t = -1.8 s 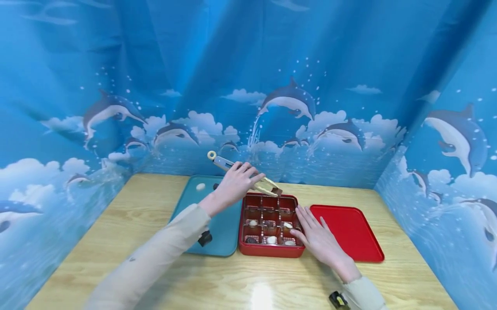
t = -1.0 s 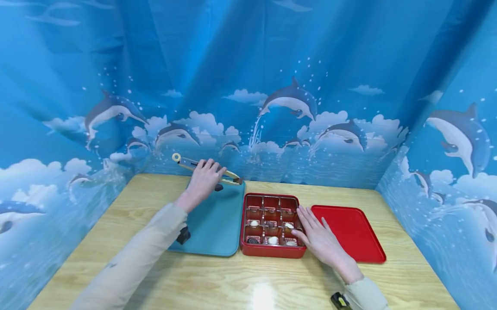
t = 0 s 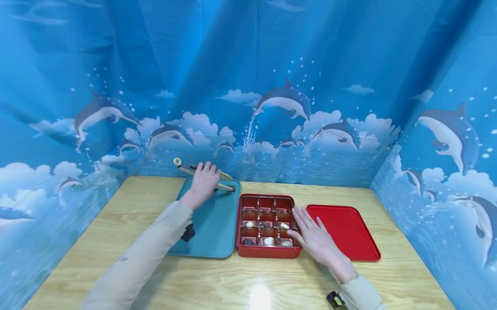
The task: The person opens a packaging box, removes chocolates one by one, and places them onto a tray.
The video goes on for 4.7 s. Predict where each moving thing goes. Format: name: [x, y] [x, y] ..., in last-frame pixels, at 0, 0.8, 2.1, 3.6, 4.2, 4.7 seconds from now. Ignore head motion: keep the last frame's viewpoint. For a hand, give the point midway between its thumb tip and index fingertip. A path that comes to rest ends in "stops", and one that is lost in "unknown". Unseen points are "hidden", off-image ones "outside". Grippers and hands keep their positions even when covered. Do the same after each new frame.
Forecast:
cream and lavender tongs: [204, 173] [198, 180] [242, 191] [228, 191] [204, 192] [171, 189]
round white chocolate: [249, 225] [249, 225] [249, 225] [252, 217] [246, 203] [218, 193]
left hand: [215, 175] [219, 184] [248, 202] [240, 201] [223, 196] [193, 190]

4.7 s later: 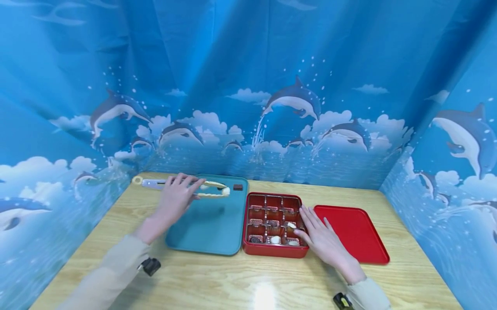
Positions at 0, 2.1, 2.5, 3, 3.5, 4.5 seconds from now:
cream and lavender tongs: [181, 186] [205, 185] [228, 186] [255, 187] [269, 190] [275, 193]
round white chocolate: [226, 191] hidden [200, 197] stops
left hand: [202, 188] [226, 190] [247, 191] [267, 198] [274, 203] [277, 208]

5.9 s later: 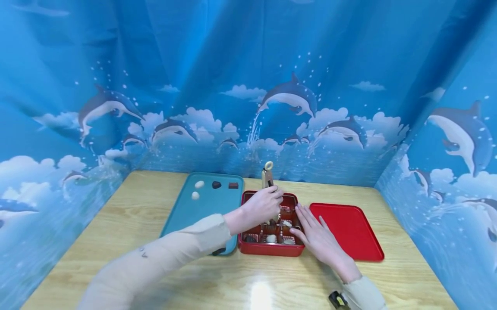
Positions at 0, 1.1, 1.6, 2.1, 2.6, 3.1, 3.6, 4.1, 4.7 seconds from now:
cream and lavender tongs: [269, 194] [207, 179] [182, 176] [188, 179] [186, 180] [200, 180] [231, 182] [271, 186] [289, 192]
dark heart-shaped chocolate: [272, 221] [247, 195] [215, 192] [211, 198] stops
left hand: [272, 209] [228, 186] [198, 182] [199, 185] [201, 183] [220, 183] [252, 187] [283, 195] [292, 206]

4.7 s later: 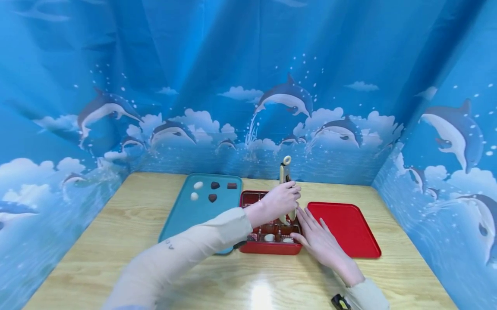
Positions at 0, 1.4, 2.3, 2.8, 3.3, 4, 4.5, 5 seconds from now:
cream and lavender tongs: [287, 191] [278, 193] [237, 184] [200, 179] [199, 182] [192, 183] [198, 191] [219, 198]
white heart-shaped chocolate: hidden [287, 219] [275, 198] [238, 188] [228, 197] stops
left hand: [289, 205] [287, 204] [255, 189] [218, 180] [213, 183] [211, 183] [220, 196] [236, 212]

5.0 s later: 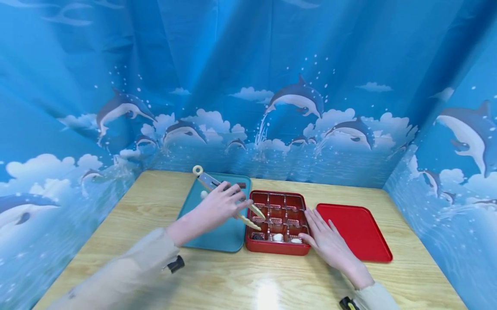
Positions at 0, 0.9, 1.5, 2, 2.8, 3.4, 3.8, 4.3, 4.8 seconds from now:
cream and lavender tongs: [229, 196] [255, 205] [247, 208] [243, 201] [191, 191] [163, 195] [166, 195] [171, 192] [200, 191]
dark oval chocolate: [258, 237] [259, 236] [261, 235] [262, 229] [233, 205] [199, 207] [197, 211] stops
left hand: [246, 210] [256, 222] [254, 222] [252, 213] [214, 199] [182, 200] [181, 198] [194, 198] [223, 197]

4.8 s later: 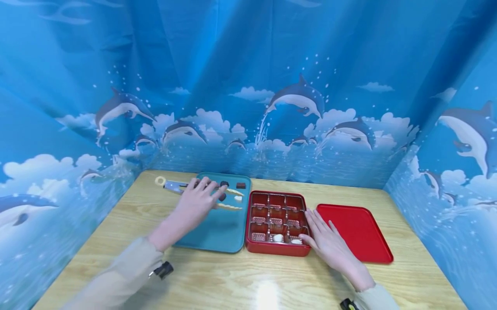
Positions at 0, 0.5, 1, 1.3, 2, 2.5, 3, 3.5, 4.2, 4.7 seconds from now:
cream and lavender tongs: [200, 191] [243, 196] [265, 204] [273, 207] [272, 210] [259, 205] [248, 206] [231, 195] [184, 189] [185, 196]
round white chocolate: [278, 238] [278, 238] [278, 238] [278, 238] [279, 238] [280, 232] [280, 231] [271, 214] [222, 206] [217, 215]
left hand: [223, 198] [260, 206] [274, 218] [279, 222] [279, 223] [272, 216] [264, 216] [250, 203] [204, 196] [201, 200]

